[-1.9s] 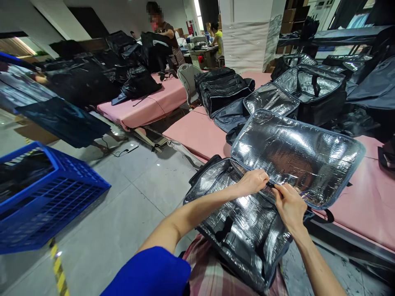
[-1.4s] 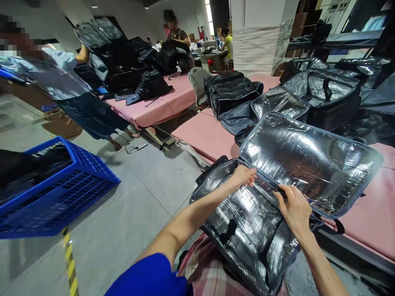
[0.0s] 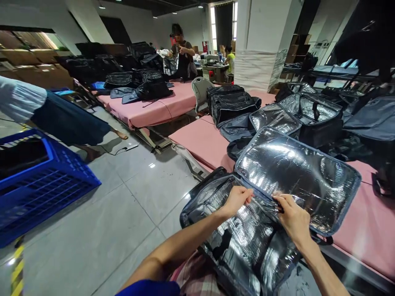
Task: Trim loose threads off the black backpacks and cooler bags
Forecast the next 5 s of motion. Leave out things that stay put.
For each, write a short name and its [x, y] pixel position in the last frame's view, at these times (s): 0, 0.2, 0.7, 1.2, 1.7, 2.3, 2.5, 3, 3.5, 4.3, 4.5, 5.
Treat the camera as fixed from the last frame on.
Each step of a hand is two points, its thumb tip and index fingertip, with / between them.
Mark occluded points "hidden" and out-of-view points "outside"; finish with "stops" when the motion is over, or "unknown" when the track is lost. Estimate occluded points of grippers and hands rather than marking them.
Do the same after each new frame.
camouflage cooler backpack with silver lining: [265, 214] [263, 215] [264, 208] [256, 213] [256, 213] [258, 212] [257, 212] [257, 212] [258, 212] stops
black thread snips: [277, 203] [276, 199] [278, 187] [286, 199] [282, 190] hidden hidden hidden hidden hidden hidden hidden
left hand: [254, 187]/[250, 200] [253, 187]/[250, 200] [262, 176]/[263, 178] [258, 183]/[257, 185] [268, 186]/[269, 186] [265, 183]/[264, 184] [265, 182]/[264, 184] [265, 183]/[264, 184] [265, 183]/[264, 184] [273, 187]/[272, 189] stops
right hand: [282, 204]/[274, 196] [281, 201]/[272, 195] [279, 187]/[278, 190] [286, 205]/[283, 204] [277, 192]/[285, 196] [291, 198]/[287, 192] [294, 200]/[286, 194] [291, 198]/[288, 194] [296, 200]/[286, 196] [292, 197]/[289, 192] [293, 197]/[290, 193] [293, 198]/[287, 194]

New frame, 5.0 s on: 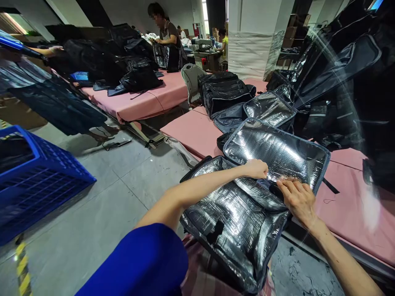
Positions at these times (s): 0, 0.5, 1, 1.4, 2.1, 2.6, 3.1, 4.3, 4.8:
left hand: [263, 175]/[262, 178] [263, 176]/[261, 179] [263, 176]/[261, 178] [263, 175]/[260, 178] [272, 189]/[263, 185] [267, 189]/[264, 191] [269, 185]/[265, 186] [268, 189]/[265, 190] [269, 186]/[268, 181]
right hand: [283, 187]/[277, 183] [280, 186]/[277, 183] [277, 182]/[273, 180] [275, 181]/[272, 179] [279, 186]/[279, 189] [279, 187]/[280, 191] [281, 188]/[281, 186] [290, 193]/[282, 189] [287, 187]/[284, 183]

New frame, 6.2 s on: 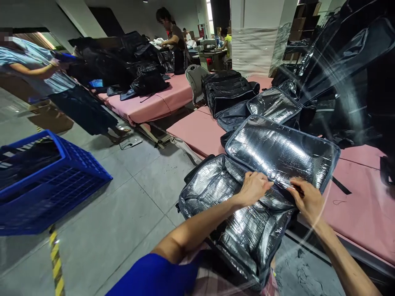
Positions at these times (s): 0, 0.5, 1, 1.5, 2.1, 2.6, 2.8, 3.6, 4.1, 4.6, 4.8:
black thread snips: [293, 187] [281, 184] [285, 184] hidden hidden [282, 184] [283, 185] hidden hidden hidden [276, 179]
left hand: [271, 183]/[268, 190] [269, 185]/[268, 183] [263, 183]/[266, 186] [268, 182]/[268, 183] [266, 182]/[268, 184] [269, 182]/[264, 185] [269, 176]/[267, 178] stops
right hand: [287, 187]/[287, 181] [278, 182]/[279, 186] [284, 186]/[286, 178] [288, 186]/[287, 182] [285, 187]/[279, 180] [285, 186]/[286, 182] [288, 187]/[289, 183] [284, 182]/[279, 179] [281, 182]/[276, 180] stops

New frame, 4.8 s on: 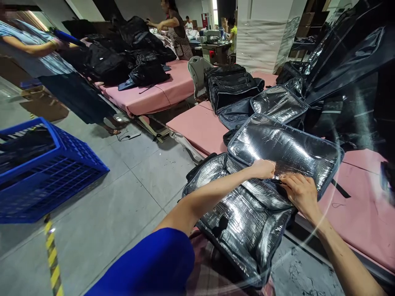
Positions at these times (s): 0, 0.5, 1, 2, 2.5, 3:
black thread snips: [279, 181] [279, 181] [279, 181] [287, 181] hidden hidden
left hand: [273, 176]/[270, 178] [273, 177]/[269, 178] [273, 176]/[266, 178] [266, 182]/[262, 190] [253, 163]/[250, 171] [247, 166]/[245, 175]
right hand: [283, 182]/[282, 180] [283, 182]/[282, 180] [284, 181]/[283, 179] [288, 181]/[289, 177] [283, 191]/[278, 191] [299, 211]/[287, 203]

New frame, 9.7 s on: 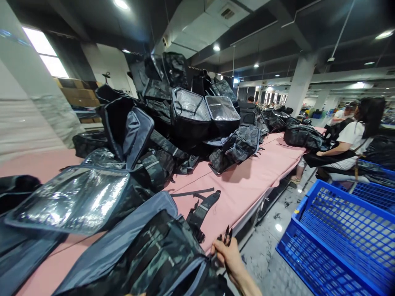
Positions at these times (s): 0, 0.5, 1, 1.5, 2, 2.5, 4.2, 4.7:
camouflage cooler backpack with silver lining: [151, 257] outside outside outside outside outside outside outside
black thread snips: [227, 238] [196, 235] outside [152, 289] [184, 288] [197, 247] hidden [184, 202]
right hand: [215, 240]/[213, 256] [170, 274]/[179, 270] outside outside [192, 282]/[179, 287] [190, 260]/[191, 255] unknown

